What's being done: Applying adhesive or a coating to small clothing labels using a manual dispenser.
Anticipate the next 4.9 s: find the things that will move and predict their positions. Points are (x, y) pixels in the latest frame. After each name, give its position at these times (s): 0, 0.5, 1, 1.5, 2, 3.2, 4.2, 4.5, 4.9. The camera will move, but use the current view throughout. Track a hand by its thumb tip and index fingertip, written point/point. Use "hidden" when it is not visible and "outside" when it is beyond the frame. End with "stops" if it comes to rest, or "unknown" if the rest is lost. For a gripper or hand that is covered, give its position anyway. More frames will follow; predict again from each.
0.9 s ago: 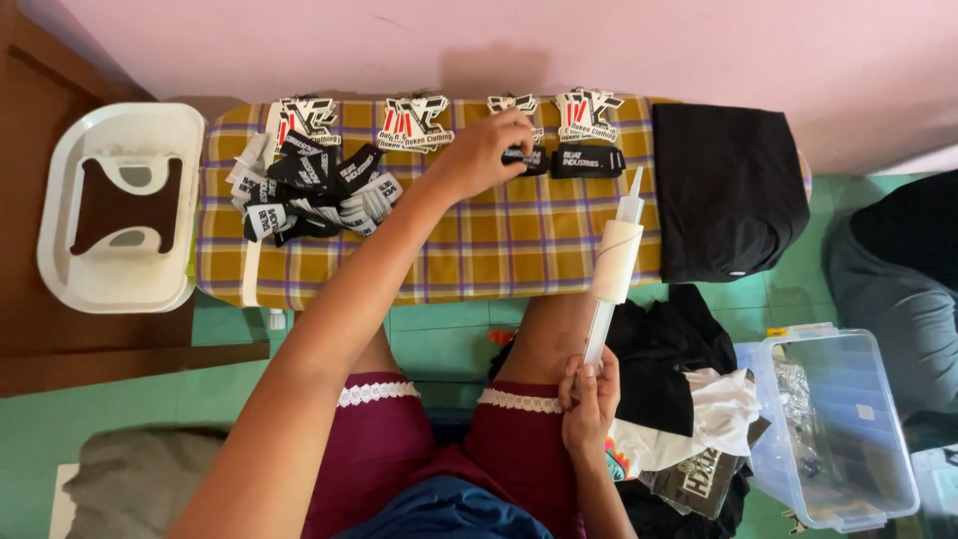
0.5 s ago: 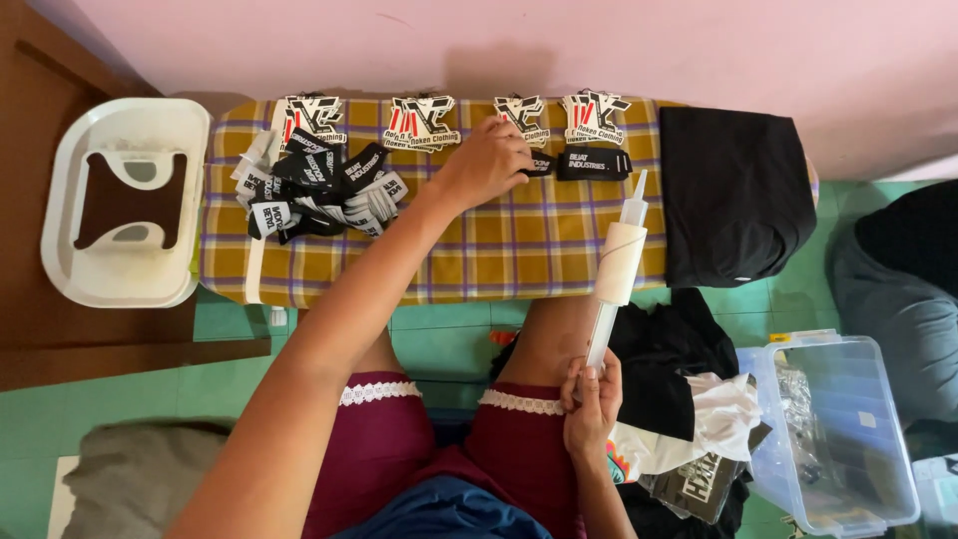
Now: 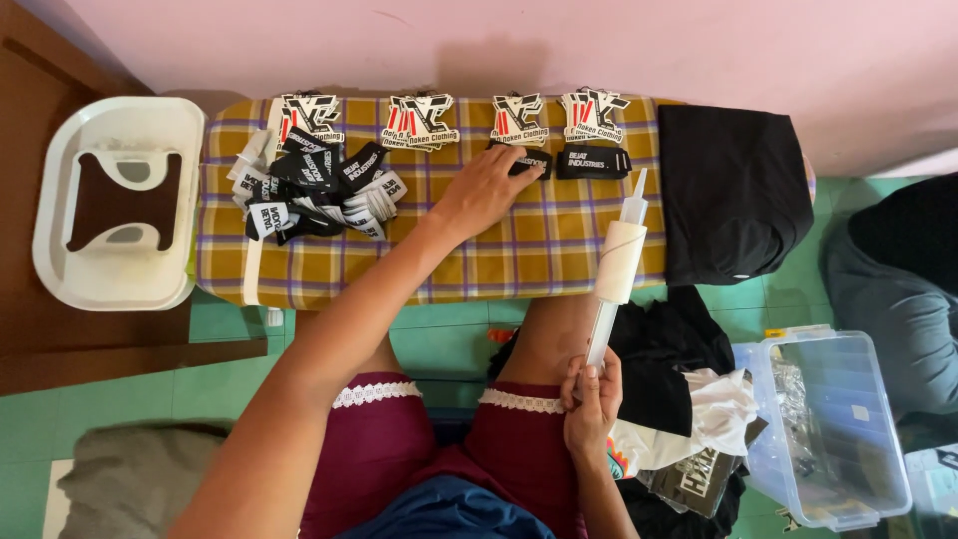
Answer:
lint roller with clear plastic handle: (618, 268) (616, 267) (610, 265) (596, 261) (605, 264) (528, 274) (522, 278) (561, 265) (578, 257)
black clothing label with white text: hidden hidden hidden hidden (509, 223) (488, 264) (478, 266) (491, 261) (490, 265)
left hand: (502, 178)/(538, 166) (508, 192)/(549, 172) (351, 175)/(351, 163) (316, 144)/(316, 145) (473, 245)/(480, 246) (482, 286)/(474, 282) (479, 286)/(468, 271) stops
right hand: (591, 365)/(589, 343) (589, 366)/(588, 346) (587, 364)/(586, 348) (577, 364)/(575, 347) (585, 365)/(585, 343) (541, 383)/(542, 370) (542, 385)/(548, 363) (561, 377)/(568, 357) (583, 368)/(591, 344)

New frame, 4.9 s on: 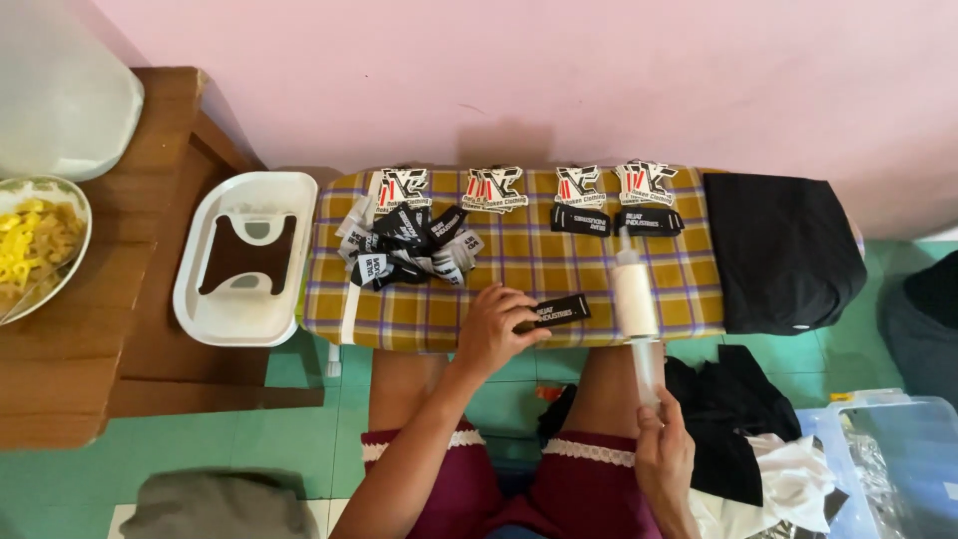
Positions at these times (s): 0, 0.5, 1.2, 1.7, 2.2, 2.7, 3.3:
black clothing label with white text: (555, 313) (559, 308) (559, 308) (568, 312) (571, 289) (588, 227) (583, 229)
left hand: (549, 333)/(536, 318) (572, 235)/(559, 202) (566, 262)/(565, 259) (560, 311)/(586, 304) (571, 277)/(577, 270) (580, 226)/(573, 216) (517, 211)/(513, 214)
right hand: (648, 412)/(653, 391) (648, 401)/(653, 381) (642, 398)/(646, 378) (639, 388)/(639, 370) (645, 393)/(640, 373) (639, 392)/(643, 371) (639, 394)/(649, 373)

